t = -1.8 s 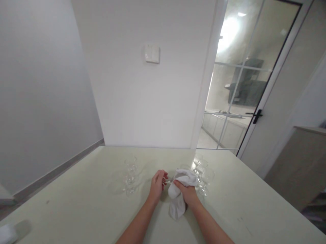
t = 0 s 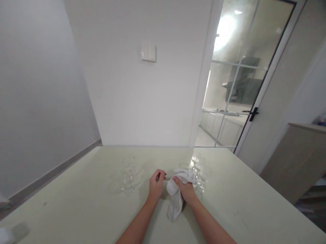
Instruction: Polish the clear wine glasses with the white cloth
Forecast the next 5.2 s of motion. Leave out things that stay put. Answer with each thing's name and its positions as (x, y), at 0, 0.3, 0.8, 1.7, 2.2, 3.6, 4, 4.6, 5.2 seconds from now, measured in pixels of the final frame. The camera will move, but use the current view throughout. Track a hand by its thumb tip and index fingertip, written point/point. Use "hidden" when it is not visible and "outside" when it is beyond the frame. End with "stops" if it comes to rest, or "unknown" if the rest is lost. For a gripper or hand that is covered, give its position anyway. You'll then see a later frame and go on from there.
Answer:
white cloth: (176, 192) (177, 193) (177, 188) (176, 189) (175, 189) (179, 189) (177, 200) (178, 200) (181, 197)
right hand: (175, 179)/(174, 177) (178, 178)/(177, 177) (185, 173)/(180, 172) (175, 182)/(176, 178) (178, 175)/(178, 173) (186, 171)/(181, 173) (171, 189)/(171, 186) (171, 191)/(174, 189) (178, 178)/(177, 179)

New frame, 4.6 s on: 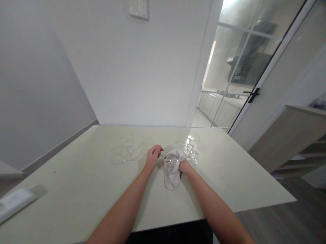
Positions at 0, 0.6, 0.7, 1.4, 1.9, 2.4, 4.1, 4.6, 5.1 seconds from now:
white cloth: (173, 169) (176, 167) (177, 168) (173, 164) (171, 158) (171, 165) hidden (179, 152) (175, 156)
clear wine glass: (171, 160) (172, 155) (171, 155) (170, 154) (168, 151) (167, 153) (166, 150) (169, 153) (171, 156)
left hand: (161, 146)/(163, 152) (163, 150)/(164, 147) (162, 147)/(164, 148) (167, 157)/(166, 151) (154, 144)/(157, 151) (154, 143)/(158, 151) (150, 143)/(154, 150) (158, 144)/(159, 152) (169, 150)/(168, 155)
right hand: (167, 162)/(170, 161) (174, 153)/(173, 153) (176, 151)/(173, 153) (179, 146)/(175, 150) (179, 151)/(176, 149) (176, 151)/(174, 152) unknown

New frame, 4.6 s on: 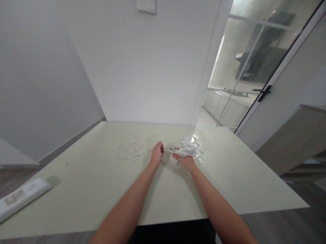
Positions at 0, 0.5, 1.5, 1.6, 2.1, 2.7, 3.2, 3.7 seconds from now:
white cloth: (184, 150) (179, 154) (176, 168) (177, 170) (180, 173) (177, 169) (172, 163) (173, 170)
clear wine glass: (173, 150) (175, 154) (174, 152) (175, 152) (176, 154) (174, 151) (165, 143) (166, 148)
left hand: (162, 142)/(163, 149) (173, 148)/(173, 153) (175, 150)/(175, 143) (174, 150)/(176, 143) (174, 154)/(178, 146) (175, 152)/(176, 145) (160, 139)/(162, 135) (167, 141)/(163, 133)
right hand: (173, 155)/(175, 150) (172, 155)/(172, 151) (171, 159)/(170, 155) (171, 160)/(170, 155) (172, 162)/(171, 160) (171, 159)/(170, 155) (180, 146)/(170, 151) (170, 157)/(167, 157)

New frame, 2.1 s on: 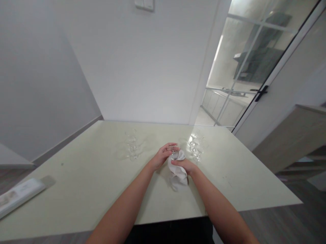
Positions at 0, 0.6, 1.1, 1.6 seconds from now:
white cloth: (178, 171) (175, 168) (170, 162) (171, 169)
clear wine glass: (174, 153) (172, 150) (163, 142) (164, 147)
left hand: (172, 153)/(176, 145) (173, 151)/(174, 144) (158, 138)/(160, 134) (165, 140)/(162, 132)
right hand: (170, 161)/(169, 159) (169, 158)/(168, 154) (179, 145)/(168, 150) (168, 157)/(165, 156)

